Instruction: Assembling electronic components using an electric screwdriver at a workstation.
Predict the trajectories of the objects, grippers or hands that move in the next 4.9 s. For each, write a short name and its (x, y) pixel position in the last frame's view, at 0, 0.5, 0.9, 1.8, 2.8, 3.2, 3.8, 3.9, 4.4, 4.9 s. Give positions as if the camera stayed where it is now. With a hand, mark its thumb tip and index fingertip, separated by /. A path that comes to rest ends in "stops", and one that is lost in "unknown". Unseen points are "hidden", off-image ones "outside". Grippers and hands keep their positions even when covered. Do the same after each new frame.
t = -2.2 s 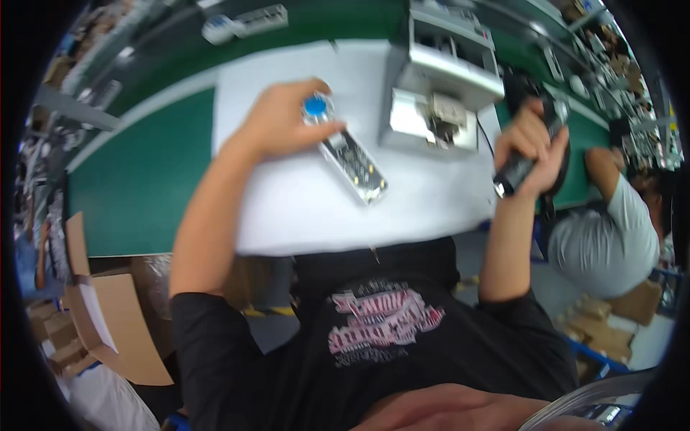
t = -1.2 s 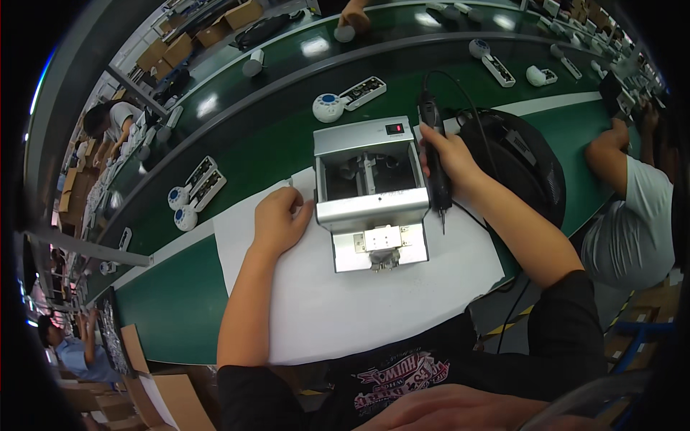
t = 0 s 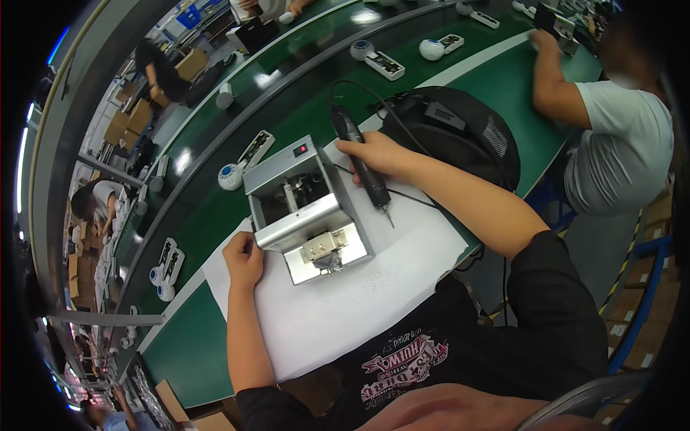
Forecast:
black electric screwdriver: (360, 157) (373, 160) (380, 128) (391, 112) (372, 133) (362, 159) (364, 143) (365, 141) (380, 134) (347, 265)
white handheld fan with exposed circuit board: (378, 60) (378, 60) (378, 60) (378, 60) (378, 60) (378, 60) (247, 162) (238, 175) (233, 277) (314, 295)
left hand: (260, 239)/(257, 240) (272, 233)/(268, 233) (276, 234)/(269, 236) (280, 232)/(273, 235) (278, 234)/(270, 236) (269, 166)/(255, 166) (257, 139)/(235, 146) (240, 149)/(231, 154) (248, 247)/(222, 241) (303, 286)/(285, 259)
right hand: (340, 146)/(353, 159) (350, 141)/(355, 151) (365, 133)/(363, 140) (383, 123)/(378, 128) (359, 140)/(361, 148) (342, 148)/(351, 159) (352, 146)/(355, 153) (356, 144)/(358, 152) (366, 112)/(354, 130) (438, 335)/(292, 243)

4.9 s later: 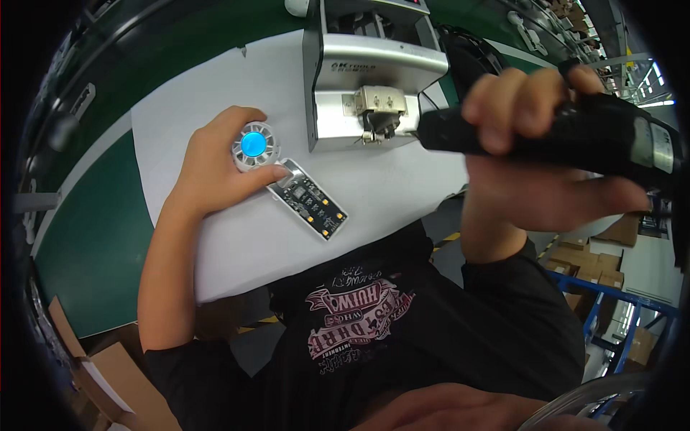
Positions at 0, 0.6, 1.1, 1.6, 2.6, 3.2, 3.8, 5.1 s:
black electric screwdriver: (550, 135) (433, 152) (423, 123) (488, 144) (493, 124) (450, 182) (456, 141) (480, 108)
white handheld fan with exposed circuit board: (290, 183) (279, 204) (282, 204) (283, 203) (275, 188) (279, 189) (278, 177) (288, 167)
left hand: (278, 166)/(261, 120) (296, 165)/(274, 123) (294, 169)/(278, 125) (287, 167)/(269, 122) (283, 157)/(260, 115) (268, 157)/(249, 116) (272, 149)/(253, 111) (282, 143)/(254, 110)
right hand: (636, 226)/(585, 76) (557, 229)/(420, 80) (555, 194)/(409, 72) (601, 214)/(497, 70) (611, 210)/(510, 57) (556, 246)/(445, 118) (581, 208)/(441, 82) (547, 88)/(480, 59)

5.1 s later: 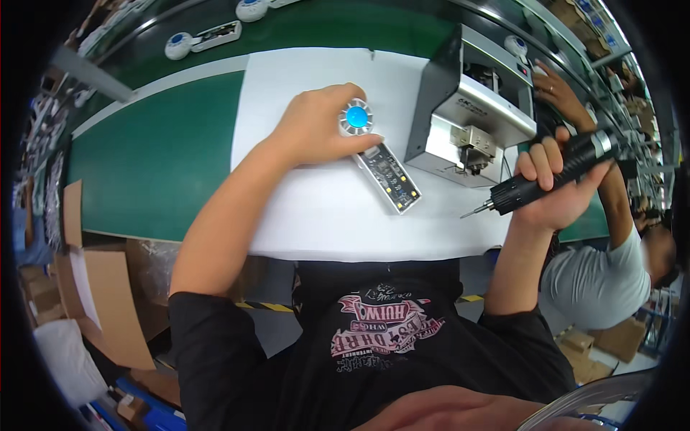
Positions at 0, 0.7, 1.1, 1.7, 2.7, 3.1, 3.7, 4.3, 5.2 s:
black electric screwdriver: (552, 172) (524, 194) (516, 203) (490, 197) (580, 167) (510, 107) (488, 113) (503, 122) hidden
white handheld fan with exposed circuit board: (378, 161) (384, 160) (379, 159) (370, 167) (359, 17) outside (241, 3) stops
left hand: (376, 139)/(359, 100) (368, 133)/(360, 97) (372, 135)/(362, 97) (376, 132)/(358, 100) (345, 25)/(319, 9) (345, 18)/(328, 5) (340, 62)/(341, 56) (359, 64)/(363, 54) (397, 68)/(388, 67)
right hand: (608, 173)/(565, 130) (593, 239)/(531, 136) (596, 262)/(525, 136) (584, 261)/(482, 151) (611, 159)/(584, 137) (531, 78)/(505, 90) (486, 86)/(478, 105) (498, 98)/(484, 101) (504, 113)/(494, 106)

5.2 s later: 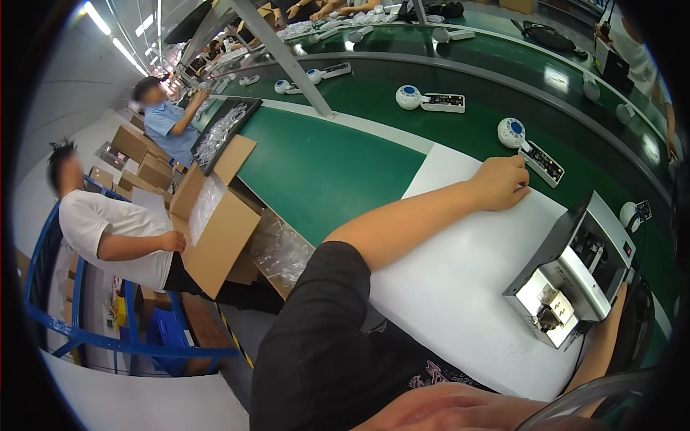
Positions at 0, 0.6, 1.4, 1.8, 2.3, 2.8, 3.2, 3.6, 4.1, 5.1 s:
left hand: (527, 193)/(520, 190) (518, 189)/(510, 185) (500, 186)/(503, 185) (505, 182)/(508, 182) (492, 171)/(497, 169) (495, 168)/(491, 170) (497, 163)/(495, 171) (493, 167)/(498, 167) stops
right hand: (613, 273)/(608, 262) (608, 274)/(604, 262) (605, 269)/(599, 262) (603, 249)/(590, 262) (598, 244)/(585, 266) (596, 242)/(582, 263) (597, 242)/(583, 263) (597, 241)/(584, 262) (598, 242)/(585, 261) (598, 243)/(584, 255)

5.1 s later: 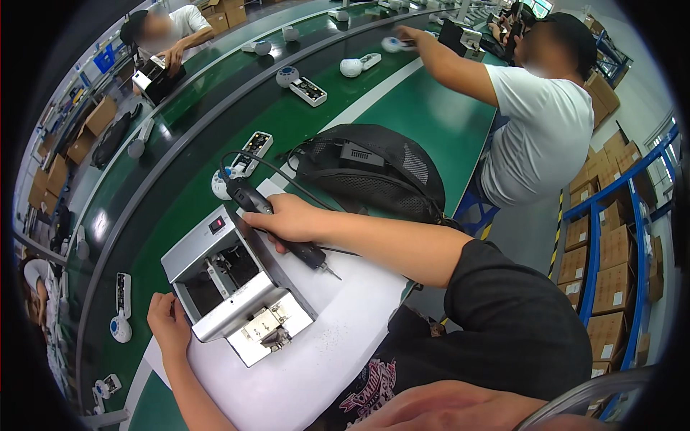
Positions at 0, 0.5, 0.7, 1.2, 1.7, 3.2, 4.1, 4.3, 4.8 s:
black electric screwdriver: (276, 224) (275, 223) (274, 224) (276, 224) (277, 222) (301, 217) (288, 223) stops
white handheld fan with exposed circuit board: (302, 87) (302, 87) (302, 87) (302, 87) (302, 87) (302, 87) (302, 87) (302, 87) (151, 227)
left hand: (176, 302)/(175, 300) (173, 299)/(172, 297) (174, 299)/(172, 297) (171, 298)/(171, 299) (170, 296)/(170, 296) (187, 301)/(182, 296) (146, 261)/(146, 261) (148, 233)/(147, 229) (175, 216)/(156, 221)
right hand: (247, 218)/(259, 232) (246, 218)/(266, 232) (246, 218)/(267, 233) (246, 218)/(264, 230) (246, 218)/(265, 229) (264, 210)/(266, 214) (252, 211)/(269, 220) stops

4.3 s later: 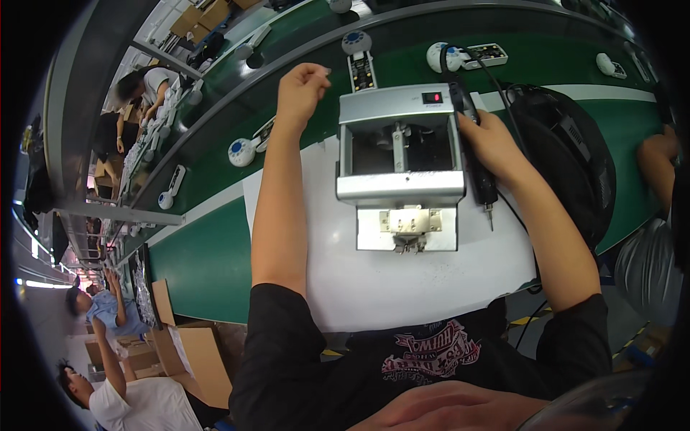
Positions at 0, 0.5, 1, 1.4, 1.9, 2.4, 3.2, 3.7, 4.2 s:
black electric screwdriver: (473, 145) (475, 141) (518, 129) (549, 297) (437, 326) (386, 335) (411, 323) (373, 340) (450, 314)
white handheld fan with exposed circuit board: (360, 62) (339, 61) (202, 284) (243, 311) (345, 291) (365, 284) (356, 285) (364, 280) (347, 283)
left hand: (315, 75)/(316, 71) (352, 74)/(327, 70) (277, 161)/(284, 148) (323, 187)/(300, 148) (368, 235)/(358, 193) (373, 253)/(365, 219) (367, 245)/(357, 211) (373, 248)/(362, 215) (363, 241)/(350, 208)
right hand: (452, 113)/(455, 129) (453, 114)/(457, 132) (531, 85)/(498, 94) (625, 369)/(565, 252) (522, 427)/(398, 284) outside/(334, 292) (508, 430)/(346, 296) outside/(311, 301) outside/(400, 298)

